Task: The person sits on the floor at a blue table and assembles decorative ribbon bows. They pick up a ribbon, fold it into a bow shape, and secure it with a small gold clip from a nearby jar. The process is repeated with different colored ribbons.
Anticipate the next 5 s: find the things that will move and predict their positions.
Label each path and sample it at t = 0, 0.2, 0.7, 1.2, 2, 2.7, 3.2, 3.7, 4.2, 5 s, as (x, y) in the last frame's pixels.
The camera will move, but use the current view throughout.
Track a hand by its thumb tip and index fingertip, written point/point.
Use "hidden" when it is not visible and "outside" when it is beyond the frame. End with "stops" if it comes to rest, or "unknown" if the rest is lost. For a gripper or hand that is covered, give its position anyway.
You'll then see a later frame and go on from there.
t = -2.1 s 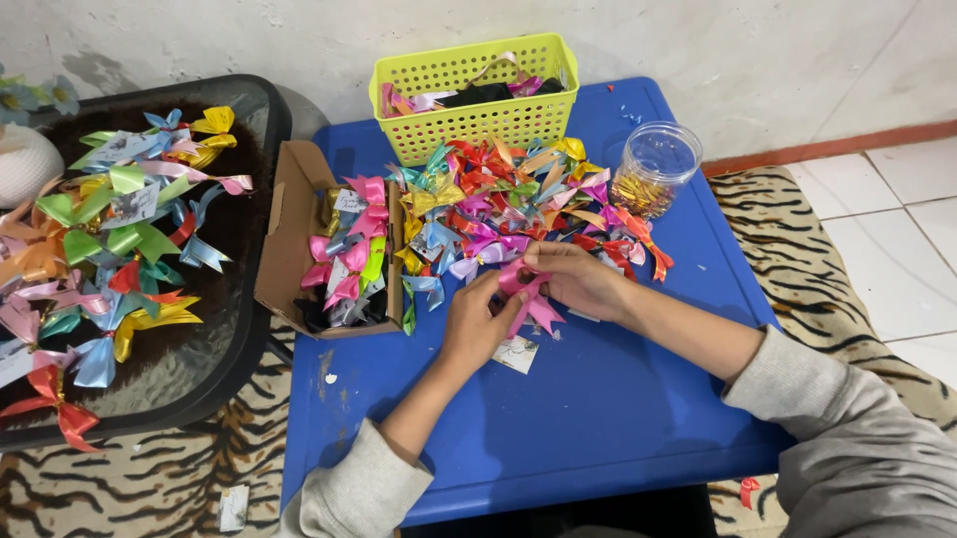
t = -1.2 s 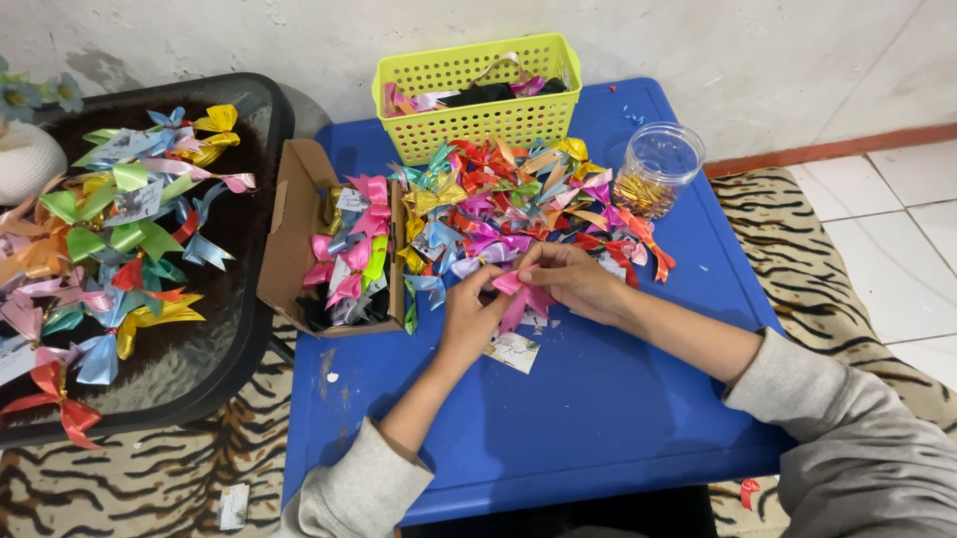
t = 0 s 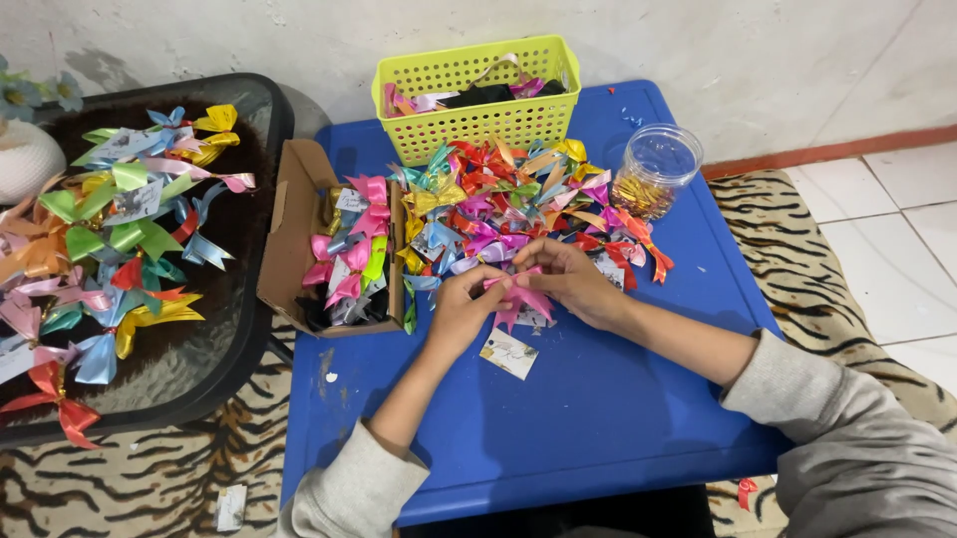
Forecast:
right hand: (516, 282)/(513, 261) (518, 282)/(513, 260) (519, 281)/(514, 258) (515, 282)/(510, 260) (515, 281)/(511, 258) (512, 286)/(508, 259) (514, 287)/(511, 258) (518, 282)/(514, 264) (653, 129)/(644, 133) (660, 155)/(668, 171)

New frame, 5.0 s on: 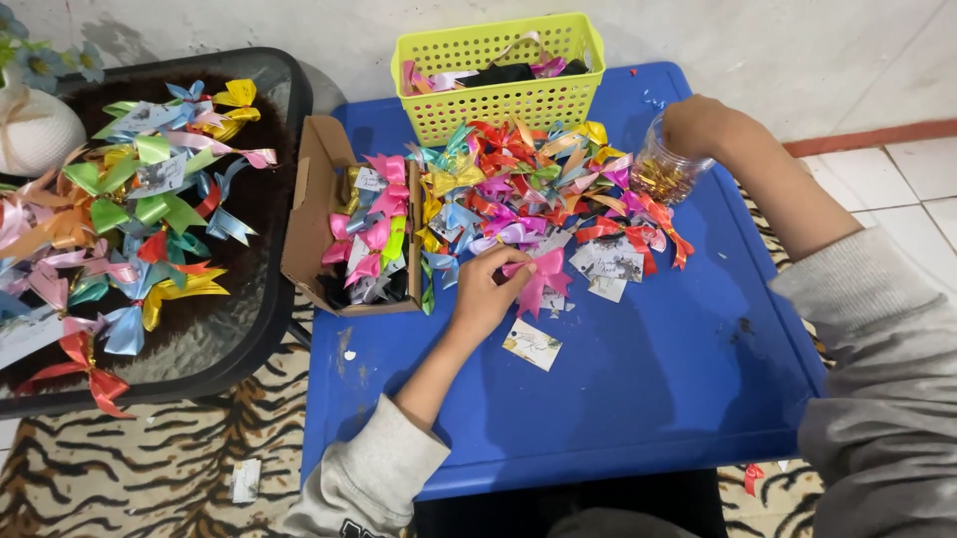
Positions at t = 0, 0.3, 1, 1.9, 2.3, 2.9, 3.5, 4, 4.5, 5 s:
pink ribbon bow: (540, 276) (539, 276) (540, 277) (541, 277) (542, 277) (537, 274) (531, 266) (522, 247) stops
gold twist tie: hidden hidden hidden hidden (673, 127) (593, 201) (537, 296) (532, 288) (528, 280) (531, 275)
left hand: (534, 267)/(533, 265) (531, 267)/(534, 264) (534, 267)/(533, 266) (534, 268)/(535, 266) (534, 267)/(535, 264) (529, 266)/(531, 262) (530, 261)/(531, 259) (508, 246)/(509, 242) stops
right hand: (684, 138)/(692, 154) (675, 164)/(672, 163) (680, 141)/(689, 147) (693, 142)/(682, 148) (677, 129)/(671, 134) (611, 206)/(602, 194) (536, 296)/(531, 294) (547, 275)/(531, 269) (543, 291)/(527, 280) (542, 298)/(533, 287)

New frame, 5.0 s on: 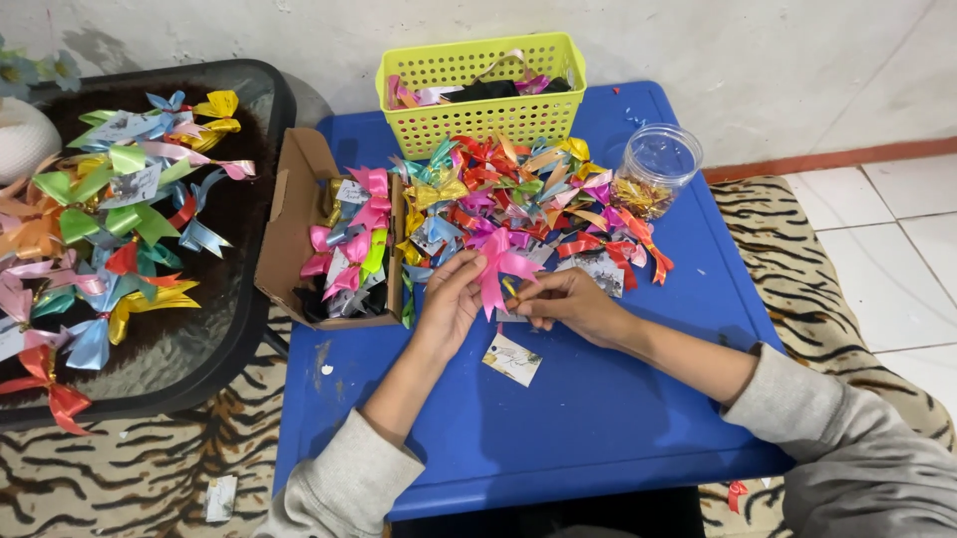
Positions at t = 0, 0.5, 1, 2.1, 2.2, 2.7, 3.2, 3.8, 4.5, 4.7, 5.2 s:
pink ribbon bow: (501, 263) (508, 272) (511, 269) (516, 278) stops
gold twist tie: (510, 290) (511, 293) (514, 287) (513, 271) stops
left hand: (482, 259)/(484, 257) (491, 266)/(493, 262) (495, 260)/(500, 259) (514, 275)/(514, 279) (514, 276)/(514, 278) (520, 279)/(520, 282) (518, 277)/(516, 276) (518, 280)/(518, 274) (522, 281)/(519, 280) (518, 280)/(516, 280) (513, 275)/(513, 277)
right hand: (520, 313)/(511, 302) (521, 315)/(515, 303) (523, 308)/(514, 288) (522, 287)/(522, 281) (521, 289)/(523, 282) (525, 286)/(528, 281) (523, 286)/(526, 285) stops

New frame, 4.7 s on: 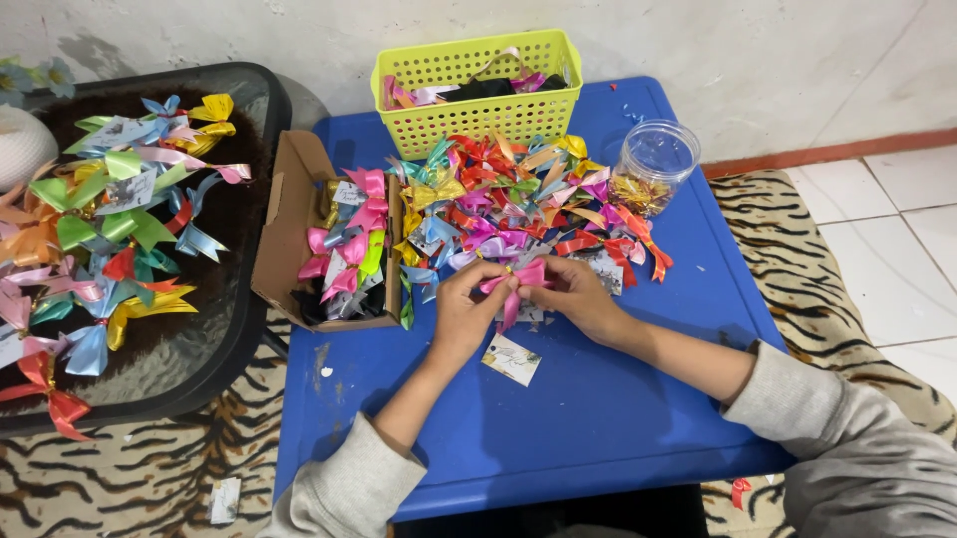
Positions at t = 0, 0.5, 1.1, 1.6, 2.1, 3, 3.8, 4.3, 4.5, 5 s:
right hand: (516, 293)/(517, 289) (515, 288)/(520, 288) (516, 290)/(519, 291) (518, 288)/(521, 282) (521, 290)/(526, 268) (515, 300)/(519, 268) (521, 292)/(515, 289) (522, 290)/(517, 289) (515, 305)/(514, 292) (522, 293)/(525, 284)

